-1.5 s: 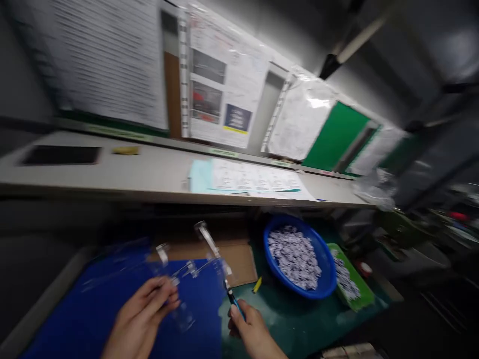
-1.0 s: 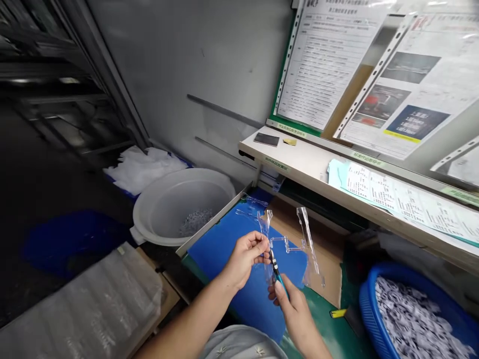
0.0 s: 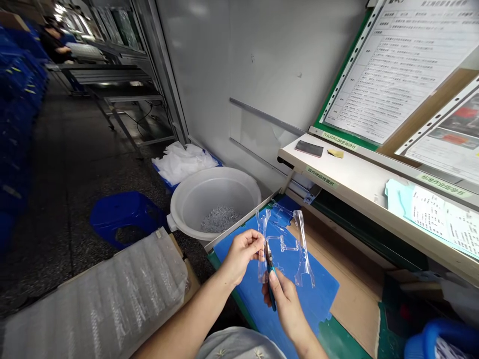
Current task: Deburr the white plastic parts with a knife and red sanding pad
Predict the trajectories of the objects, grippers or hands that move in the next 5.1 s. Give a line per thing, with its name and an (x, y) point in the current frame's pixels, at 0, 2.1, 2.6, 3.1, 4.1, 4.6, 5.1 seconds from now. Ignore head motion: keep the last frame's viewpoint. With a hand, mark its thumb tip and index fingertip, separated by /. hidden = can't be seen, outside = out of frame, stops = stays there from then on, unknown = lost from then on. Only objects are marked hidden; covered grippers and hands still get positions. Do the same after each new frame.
blue-handled cutting pliers: (270, 271) (294, 306) (285, 303) (276, 301) hidden hidden hidden
clear plastic molded part: (263, 246) (278, 291) (151, 327) (236, 282) hidden hidden hidden
clear plastic part with runner: (302, 247) (327, 309) hidden hidden hidden hidden hidden
clear plastic twin molding: hidden hidden hidden hidden (352, 334) outside outside
left hand: (267, 240)/(264, 245) (284, 275)/(283, 277) (165, 311)/(165, 309) (243, 283)/(235, 281) (356, 329)/(358, 330) unknown
right hand: (269, 272)/(264, 291) (290, 303)/(287, 323) unknown

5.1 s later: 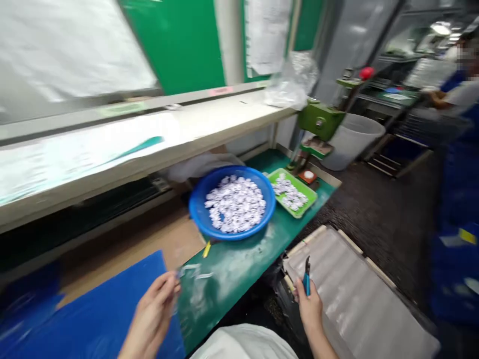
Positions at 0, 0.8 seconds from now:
clear plastic twin molding: (191, 284) outside
left hand: (177, 279)/(175, 276) outside

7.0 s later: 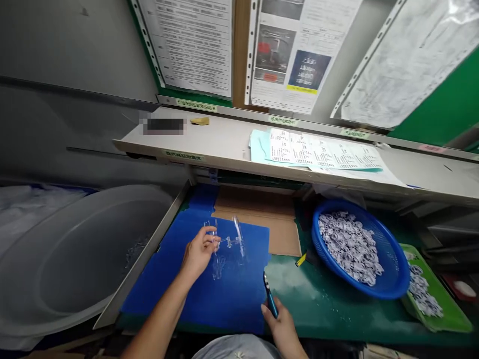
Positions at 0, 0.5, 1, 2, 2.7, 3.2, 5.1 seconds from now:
blue-handled cutting pliers: (269, 296) (272, 299) (274, 293) (269, 290) (241, 282) (243, 279) hidden
clear plastic twin molding: (227, 244) (280, 263) (286, 265) (283, 268) (248, 266) (228, 275) hidden
left hand: (215, 241)/(216, 229) (266, 251)/(251, 225) (271, 255)/(257, 231) (265, 266)/(260, 265) (236, 258)/(237, 261) (228, 266)/(228, 268) unknown
right hand: (262, 305)/(264, 308) (268, 310)/(263, 308) (270, 302)/(262, 307) (263, 298)/(259, 315) (237, 282)/(238, 302) (233, 284)/(236, 296) unknown

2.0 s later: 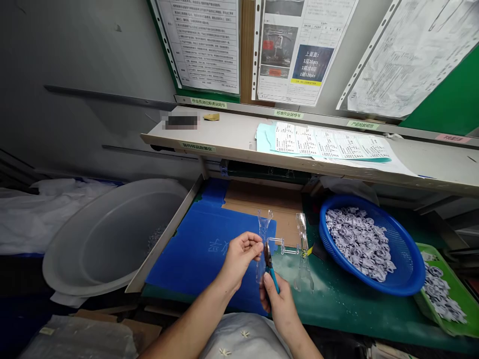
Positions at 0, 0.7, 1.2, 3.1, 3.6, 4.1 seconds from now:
blue-handled cutting pliers: (270, 268) (246, 264) (248, 263) hidden hidden (273, 275)
clear plastic twin molding: (283, 247) (253, 251) (235, 259) hidden hidden hidden
left hand: (266, 244)/(262, 244) (242, 243)/(243, 246) (235, 250)/(235, 252) unknown
right hand: (264, 273)/(260, 289) (242, 263)/(244, 281) (239, 266)/(242, 277) unknown

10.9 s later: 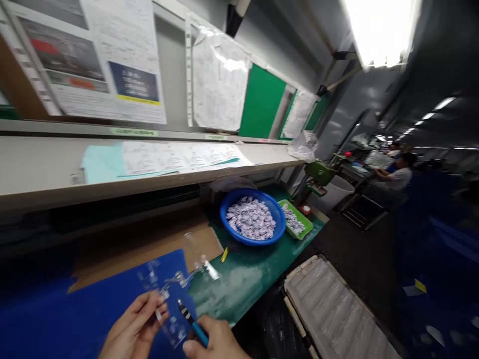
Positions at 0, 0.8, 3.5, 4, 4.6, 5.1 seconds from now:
blue-handled cutting pliers: (194, 325) (163, 348) hidden hidden outside outside
clear plastic molded part: (162, 302) (126, 339) hidden hidden hidden hidden
clear plastic part with runner: (206, 265) (190, 287) hidden hidden (155, 319) (180, 294)
left hand: (163, 295)/(159, 293) (129, 321)/(125, 330) unknown
right hand: (188, 345)/(192, 339) outside unknown

